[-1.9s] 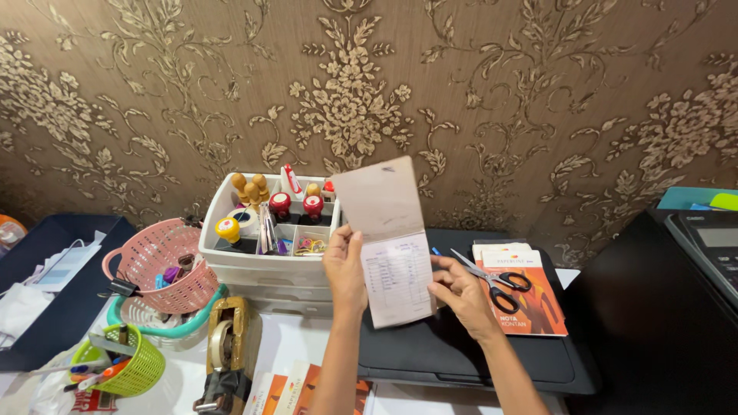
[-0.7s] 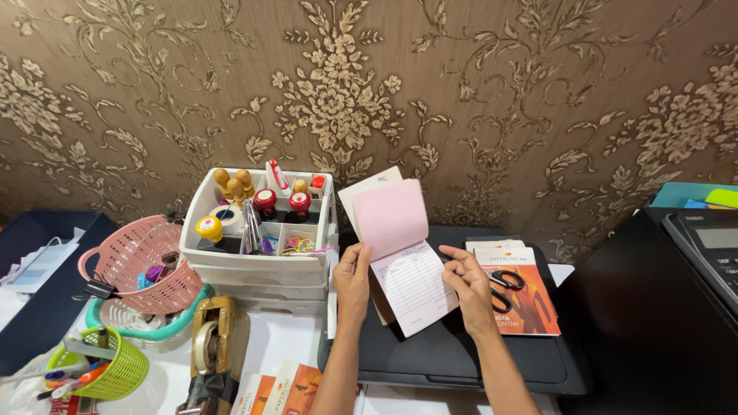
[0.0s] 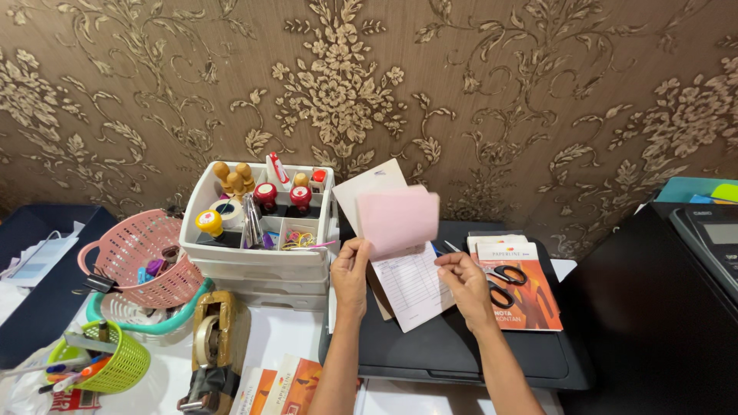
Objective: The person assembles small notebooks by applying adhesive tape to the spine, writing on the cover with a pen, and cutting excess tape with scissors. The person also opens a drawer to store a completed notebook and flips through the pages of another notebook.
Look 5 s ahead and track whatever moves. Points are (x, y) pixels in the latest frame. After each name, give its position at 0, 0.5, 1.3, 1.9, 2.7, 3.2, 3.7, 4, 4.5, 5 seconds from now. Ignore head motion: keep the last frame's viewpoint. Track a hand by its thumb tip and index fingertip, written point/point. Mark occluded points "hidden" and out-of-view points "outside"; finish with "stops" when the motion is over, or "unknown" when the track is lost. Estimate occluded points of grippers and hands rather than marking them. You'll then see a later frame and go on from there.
long white paper strip: (332, 303) (332, 303) (332, 303) (332, 303) (332, 303) (332, 303) (321, 311) (326, 308) (398, 279) (411, 272)
left hand: (365, 244)/(371, 243) (365, 245)/(372, 247) (371, 256)/(356, 228) (374, 254)/(360, 226) (375, 256)/(370, 232) (359, 271)/(366, 253) (340, 302)/(319, 288) (322, 302)/(319, 292) (368, 274)/(372, 268) (378, 279)/(382, 275)
right hand: (440, 270)/(438, 263) (437, 275)/(437, 268) (437, 275)/(437, 266) (439, 271)/(438, 255) (437, 270)/(439, 256) (431, 277)/(433, 265) (424, 278)/(426, 273) (429, 277)/(428, 272) (426, 258)/(416, 250) (413, 263)/(410, 260)

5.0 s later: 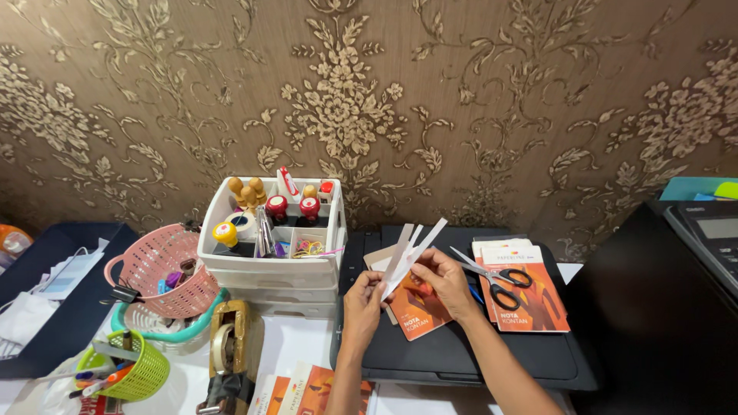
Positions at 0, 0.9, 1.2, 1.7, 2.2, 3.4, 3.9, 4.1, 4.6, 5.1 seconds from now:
long white paper strip: (404, 261) (397, 267) (405, 255) (410, 260) (407, 276) (376, 278) (376, 270) (378, 270) (385, 273) (382, 280)
left hand: (382, 283)/(387, 279) (387, 285)/(389, 281) (386, 282)/(388, 279) (386, 285)/(388, 280) (393, 294)/(385, 277) (361, 283)/(370, 269) (375, 288)/(372, 266) (378, 288)/(374, 265) (384, 292)/(375, 265) (382, 295)/(376, 267)
right hand: (416, 267)/(414, 263) (410, 274)/(410, 271) (415, 270)/(413, 260) (444, 252)/(446, 233) (448, 248)/(443, 252) (437, 255)/(431, 247) (403, 276)/(396, 260) (394, 275)/(392, 261) (398, 273)/(399, 270) (413, 256)/(415, 258)

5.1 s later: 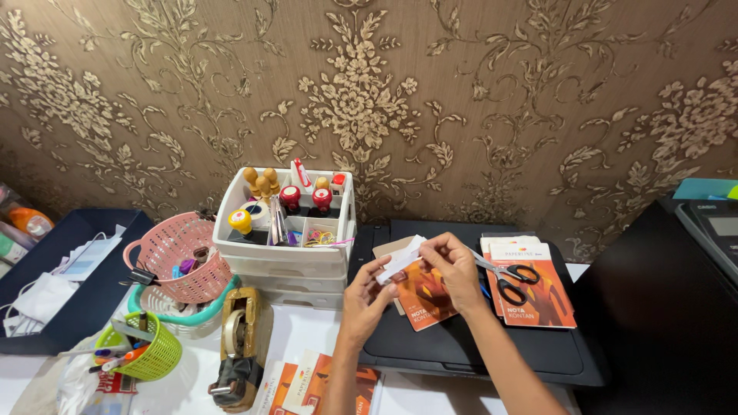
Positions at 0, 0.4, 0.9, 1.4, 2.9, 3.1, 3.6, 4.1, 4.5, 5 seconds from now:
long white paper strip: (401, 259) (399, 257) (379, 293) (364, 292) (355, 295) stops
blue pen: (483, 289) (483, 289) (483, 289) (483, 289) (445, 259) (430, 261) (429, 252) (416, 240) (386, 242) (381, 257)
left hand: (394, 286)/(388, 259) (374, 269)/(371, 259) (354, 296)/(349, 295) (412, 305)/(418, 282) (398, 311)/(404, 285) stops
right hand: (425, 250)/(426, 251) (428, 251)/(426, 247) (417, 278)/(420, 276) (421, 280)/(424, 276) (466, 283)/(465, 268) (465, 282)/(464, 267) (473, 272)/(476, 263) (439, 269)/(438, 265) (425, 280)/(420, 266) (404, 311)/(419, 283)

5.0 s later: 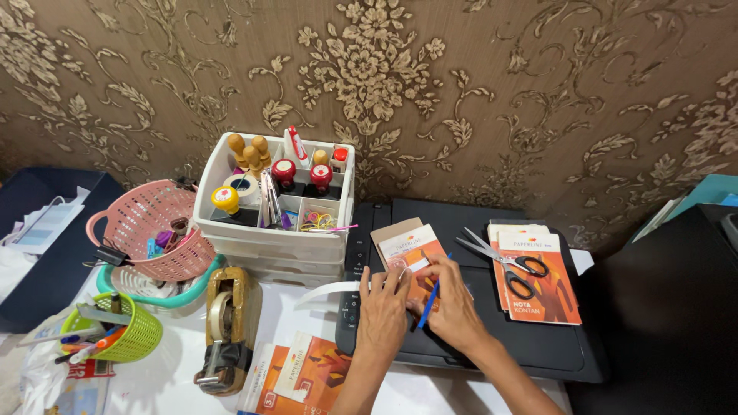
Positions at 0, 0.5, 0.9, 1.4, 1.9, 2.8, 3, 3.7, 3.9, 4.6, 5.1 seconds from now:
blue pen: (431, 299) (433, 294) (473, 270) (462, 258) (459, 260) (457, 256) (457, 257) (456, 257) (456, 258) (458, 258) (467, 249)
right hand: (408, 302)/(426, 274) (415, 300)/(428, 272) (448, 266)/(443, 263) (432, 264)/(436, 264) (430, 264)/(435, 265) (427, 264)/(430, 262) (426, 264)/(430, 263) (425, 264)/(430, 265) (425, 264)/(432, 265) (427, 263)/(434, 265) (439, 259)/(438, 256)

